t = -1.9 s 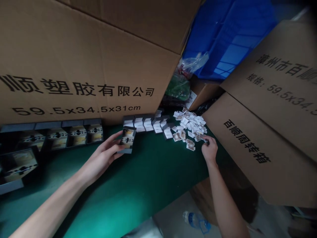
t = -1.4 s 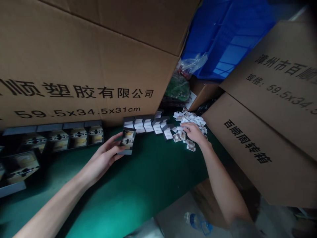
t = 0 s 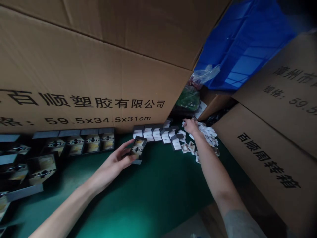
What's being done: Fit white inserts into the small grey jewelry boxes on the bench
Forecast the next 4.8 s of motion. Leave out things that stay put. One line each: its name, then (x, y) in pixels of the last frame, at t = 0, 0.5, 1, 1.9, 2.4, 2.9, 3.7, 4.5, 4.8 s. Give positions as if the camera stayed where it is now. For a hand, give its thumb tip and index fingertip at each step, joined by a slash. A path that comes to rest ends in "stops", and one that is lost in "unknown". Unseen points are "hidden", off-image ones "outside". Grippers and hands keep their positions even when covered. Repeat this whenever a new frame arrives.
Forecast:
small grey jewelry box: (139, 149) (138, 149) (138, 149) (129, 146) (128, 146) (133, 148) (136, 150) (128, 155) (127, 156)
white box insert: hidden (185, 122) (183, 118) (133, 155) (132, 153) (137, 149) (131, 155) (126, 156) (125, 157)
left hand: (135, 153)/(132, 140) (135, 153)/(133, 140) (134, 152)/(132, 141) (131, 151)/(126, 137) (132, 152)/(125, 137) (128, 157)/(130, 136) (134, 157)/(135, 140) (130, 158)/(129, 142) (130, 158)/(128, 143)
right hand: (184, 124)/(182, 121) (184, 125)/(180, 122) (187, 115)/(185, 112) (138, 153)/(136, 150) (139, 155)/(136, 154) (140, 152)/(137, 150) (136, 157)/(128, 154) (144, 154)/(139, 150) (136, 161)/(134, 145)

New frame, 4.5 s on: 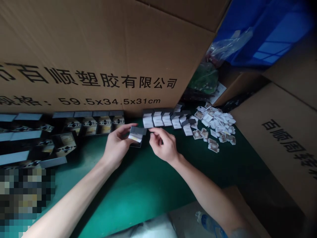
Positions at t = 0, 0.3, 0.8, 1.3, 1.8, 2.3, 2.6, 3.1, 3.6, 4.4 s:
small grey jewelry box: (137, 137) (136, 137) (140, 138) (141, 138) (146, 137) (144, 136) (140, 136) stops
white box insert: (135, 138) (134, 139) (136, 141) (140, 137) (142, 136) (140, 136) (139, 135) (139, 136) stops
left hand: (139, 139)/(137, 125) (139, 139)/(136, 125) (144, 139)/(139, 126) (143, 139)/(144, 127) (143, 140)/(143, 130) (137, 139)/(140, 128) (136, 138)/(138, 128) (137, 138)/(139, 131) stops
right hand: (152, 136)/(148, 132) (145, 143)/(142, 127) (143, 145)/(142, 125) (144, 141)/(143, 124) (144, 138)/(145, 122) (146, 138)/(145, 125) (145, 138)/(145, 138) (144, 135)/(143, 137) (145, 136)/(143, 139) (146, 136)/(138, 131)

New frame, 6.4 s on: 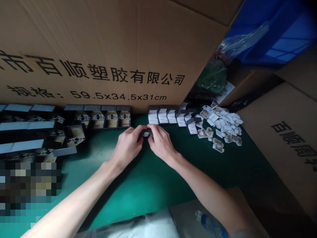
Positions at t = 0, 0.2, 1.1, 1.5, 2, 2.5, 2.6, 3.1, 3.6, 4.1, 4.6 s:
white box insert: (146, 134) (146, 134) (147, 133) (146, 134) (146, 134) (146, 134) (147, 134) (146, 132) (145, 130) (146, 130) (144, 127)
pair of white box inserts: hidden hidden hidden hidden hidden hidden hidden hidden (201, 132) (202, 133) (218, 106)
left hand: (138, 137)/(146, 128) (139, 136)/(146, 127) (142, 135)/(147, 124) (140, 135)/(147, 126) (142, 135)/(147, 125) (141, 134)/(147, 125) (141, 134)/(147, 125) (141, 134)/(145, 125) (145, 133)/(143, 129) stops
right hand: (153, 135)/(145, 128) (152, 135)/(145, 126) (151, 133)/(145, 124) (152, 133)/(146, 125) (152, 133)/(145, 124) (152, 134)/(144, 123) (153, 135)/(143, 122) (150, 134)/(145, 121) (202, 127)/(203, 130) (202, 132)/(203, 134) (223, 107)/(222, 107)

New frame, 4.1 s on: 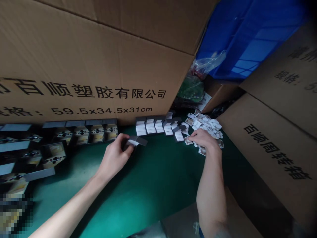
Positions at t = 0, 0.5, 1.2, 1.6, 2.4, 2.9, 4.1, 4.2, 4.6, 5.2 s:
small grey jewelry box: (135, 143) (134, 141) (128, 139) (129, 138) (130, 137) (129, 135) (130, 134) stops
white box insert: (134, 142) (132, 140) (129, 138) (130, 137) (130, 135) (129, 134) hidden hidden hidden hidden
pair of white box inserts: (188, 140) (198, 116) (143, 152) (141, 149) (137, 142) (133, 143) (134, 141) stops
left hand: (133, 145)/(131, 141) (132, 143)/(129, 139) (130, 138)/(130, 138) unknown
right hand: (188, 140)/(190, 141) (201, 116)/(202, 116) (147, 146)/(136, 142) (144, 151)/(137, 137) (137, 149)/(136, 136) (132, 149)/(132, 134) (138, 142)/(137, 134) (138, 143)/(136, 135) (139, 146)/(133, 138) (139, 143)/(136, 139)

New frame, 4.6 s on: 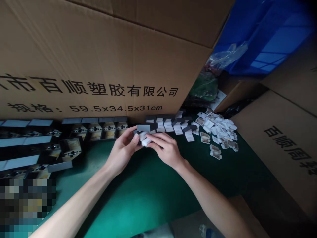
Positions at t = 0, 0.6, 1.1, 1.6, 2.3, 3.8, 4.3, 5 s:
left hand: (140, 135)/(140, 127) (139, 133)/(141, 127) (141, 134)/(141, 128) (142, 136)/(143, 128) (143, 137)/(146, 133) (148, 147)/(145, 132) (147, 145)/(142, 126) (144, 146)/(142, 126)
right hand: (149, 144)/(144, 136) (149, 142)/(146, 137) (148, 142)/(145, 138) (148, 142)/(147, 137) (150, 143)/(147, 138) (149, 144)/(149, 142) (149, 145)/(146, 140) (149, 147)/(144, 144)

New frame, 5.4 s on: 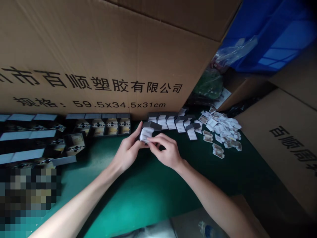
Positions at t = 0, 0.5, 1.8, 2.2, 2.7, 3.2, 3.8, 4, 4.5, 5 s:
left hand: (144, 141)/(141, 122) (141, 136)/(141, 121) (152, 141)/(146, 124) (147, 140)/(147, 125) (148, 135)/(144, 121) (150, 135)/(145, 122) (150, 137)/(144, 122) (149, 137)/(145, 123) (151, 140)/(143, 130) (150, 136)/(150, 132)
right hand: (150, 144)/(145, 141) (151, 141)/(147, 138) (152, 142)/(148, 139) (151, 143)/(145, 140) (153, 140)/(148, 135) (154, 141)/(147, 137) (156, 139)/(151, 139) (157, 137)/(154, 138) (156, 140)/(154, 143) (157, 137)/(155, 142)

